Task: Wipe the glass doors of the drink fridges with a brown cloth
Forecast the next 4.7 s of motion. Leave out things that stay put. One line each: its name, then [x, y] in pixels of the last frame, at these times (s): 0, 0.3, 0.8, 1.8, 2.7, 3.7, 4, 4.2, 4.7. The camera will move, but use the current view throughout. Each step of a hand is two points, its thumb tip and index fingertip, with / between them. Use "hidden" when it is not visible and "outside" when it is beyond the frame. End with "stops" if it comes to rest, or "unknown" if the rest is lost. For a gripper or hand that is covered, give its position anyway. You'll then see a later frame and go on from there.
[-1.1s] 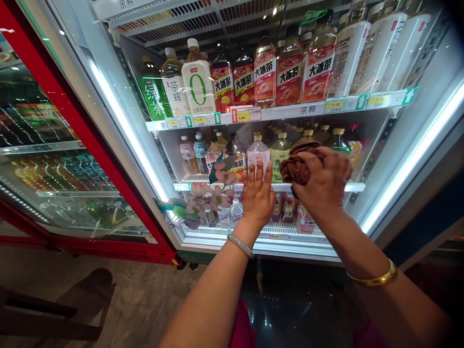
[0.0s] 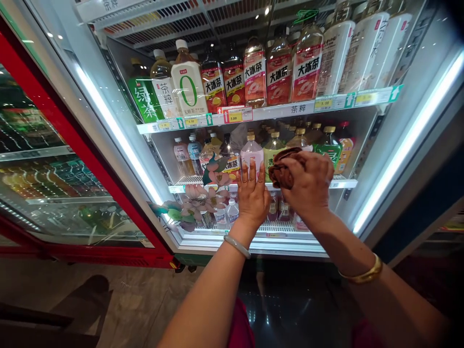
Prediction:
brown cloth: [285, 169] [286, 183] [307, 162] [290, 164] [282, 145] [278, 165] [294, 112] [283, 154] [275, 140]
left hand: [261, 188]/[262, 164] [263, 187]/[264, 162] [262, 188]/[263, 164] [260, 157]/[253, 131] [255, 158]/[252, 135] [256, 157]/[252, 133] stops
right hand: [282, 179]/[282, 162] [287, 188]/[281, 178] [301, 170]/[307, 151] [285, 171]/[287, 153] [276, 154]/[274, 145] [275, 170]/[268, 167] [281, 123]/[286, 104] [280, 161]/[276, 154] [271, 148]/[270, 137]

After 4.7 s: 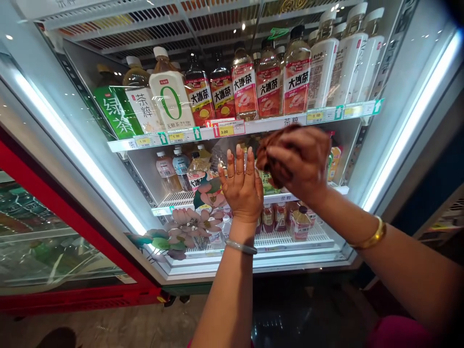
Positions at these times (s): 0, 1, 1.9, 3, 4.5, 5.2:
brown cloth: [276, 158] hidden [314, 187] [364, 169] [247, 170] [229, 165]
left hand: [255, 173]/[251, 149] [254, 173]/[250, 148] [285, 172]/[284, 147] [285, 174]/[285, 148] [222, 194]/[217, 174] [222, 193]/[214, 174]

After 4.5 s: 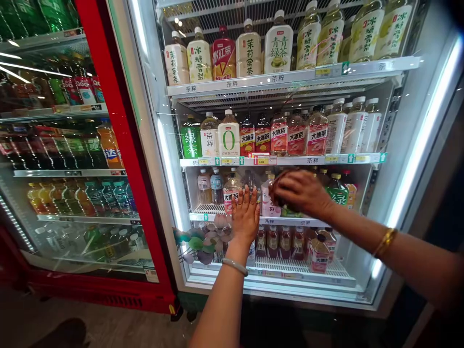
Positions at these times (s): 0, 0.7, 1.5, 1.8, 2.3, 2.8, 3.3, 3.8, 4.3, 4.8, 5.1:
brown cloth: [281, 189] [270, 185] [273, 175] [279, 225] [288, 220] [294, 196] [318, 188] [334, 207] [341, 225] [338, 224] [362, 209]
left hand: [256, 206]/[255, 190] [255, 205]/[253, 190] [255, 206]/[252, 190] [255, 206]/[253, 190] [256, 206]/[254, 189] [257, 205]/[254, 188] [296, 213]/[297, 195] [304, 213]/[306, 194] [306, 213]/[308, 195] [323, 220]/[324, 201] [329, 224]/[333, 205]
right hand: [282, 192]/[274, 189] [272, 191]/[265, 188] [270, 182]/[268, 173] [284, 226]/[275, 230] [288, 225]/[283, 224] [292, 203]/[292, 193] [312, 196]/[316, 183] [330, 210]/[333, 200] [338, 223]/[336, 215] [332, 226]/[333, 218] [351, 216]/[364, 203]

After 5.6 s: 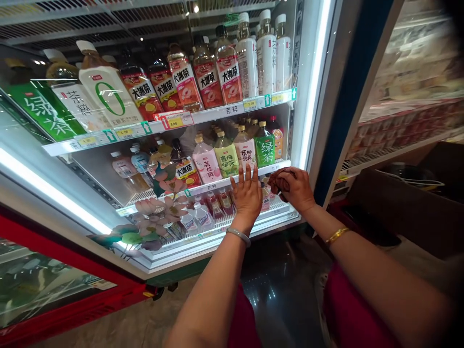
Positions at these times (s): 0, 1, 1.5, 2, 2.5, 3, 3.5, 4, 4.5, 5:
brown cloth: [280, 182] [263, 197] [255, 186] [252, 185] [234, 187] [226, 179] [228, 191] [241, 193] [251, 199] [258, 201]
left hand: [257, 184]/[256, 166] [252, 196]/[252, 178] [244, 197]/[243, 180] [225, 205]/[224, 185] [216, 205]/[212, 188] [205, 204]/[198, 188] [210, 209]/[208, 191] [224, 207]/[220, 191] [243, 204]/[243, 187] [248, 203]/[248, 185]
right hand: [283, 183]/[280, 176] [264, 200]/[259, 196] [253, 193]/[251, 182] [250, 190]/[249, 180] [232, 192]/[229, 183] [223, 186]/[221, 174] [226, 197]/[223, 188] [241, 198]/[238, 189] [250, 202]/[245, 196] [257, 202]/[252, 196]

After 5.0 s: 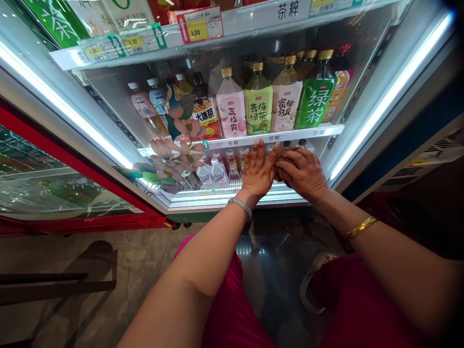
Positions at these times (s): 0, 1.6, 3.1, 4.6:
brown cloth: [285, 166] hidden [257, 151] [265, 166]
left hand: [271, 167]/[277, 145] [246, 150]/[243, 127] [241, 157]/[236, 134] [246, 154]/[238, 133]

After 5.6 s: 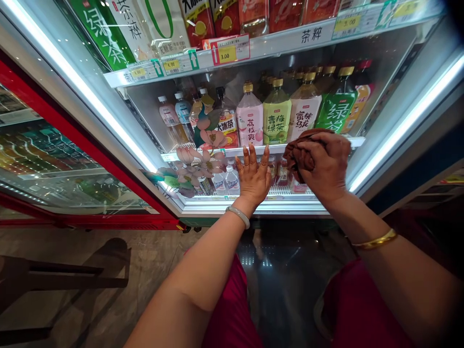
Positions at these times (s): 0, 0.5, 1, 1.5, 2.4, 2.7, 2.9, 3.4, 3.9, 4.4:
brown cloth: [302, 155] [307, 156] [313, 144] [307, 129] [279, 121] [305, 123] [329, 104] [325, 113] [287, 144] [277, 151]
left hand: [265, 170]/[266, 148] [266, 168]/[261, 147] [275, 168]/[277, 143] [262, 154]/[258, 128] [253, 146]/[248, 120] stops
right hand: [295, 159]/[297, 147] [301, 159]/[303, 146] [301, 152]/[304, 138] [301, 135]/[306, 117] [275, 137]/[275, 115] [299, 131]/[303, 115] [319, 112]/[339, 80] [313, 122]/[325, 98] [283, 149]/[282, 136] [272, 158]/[265, 149]

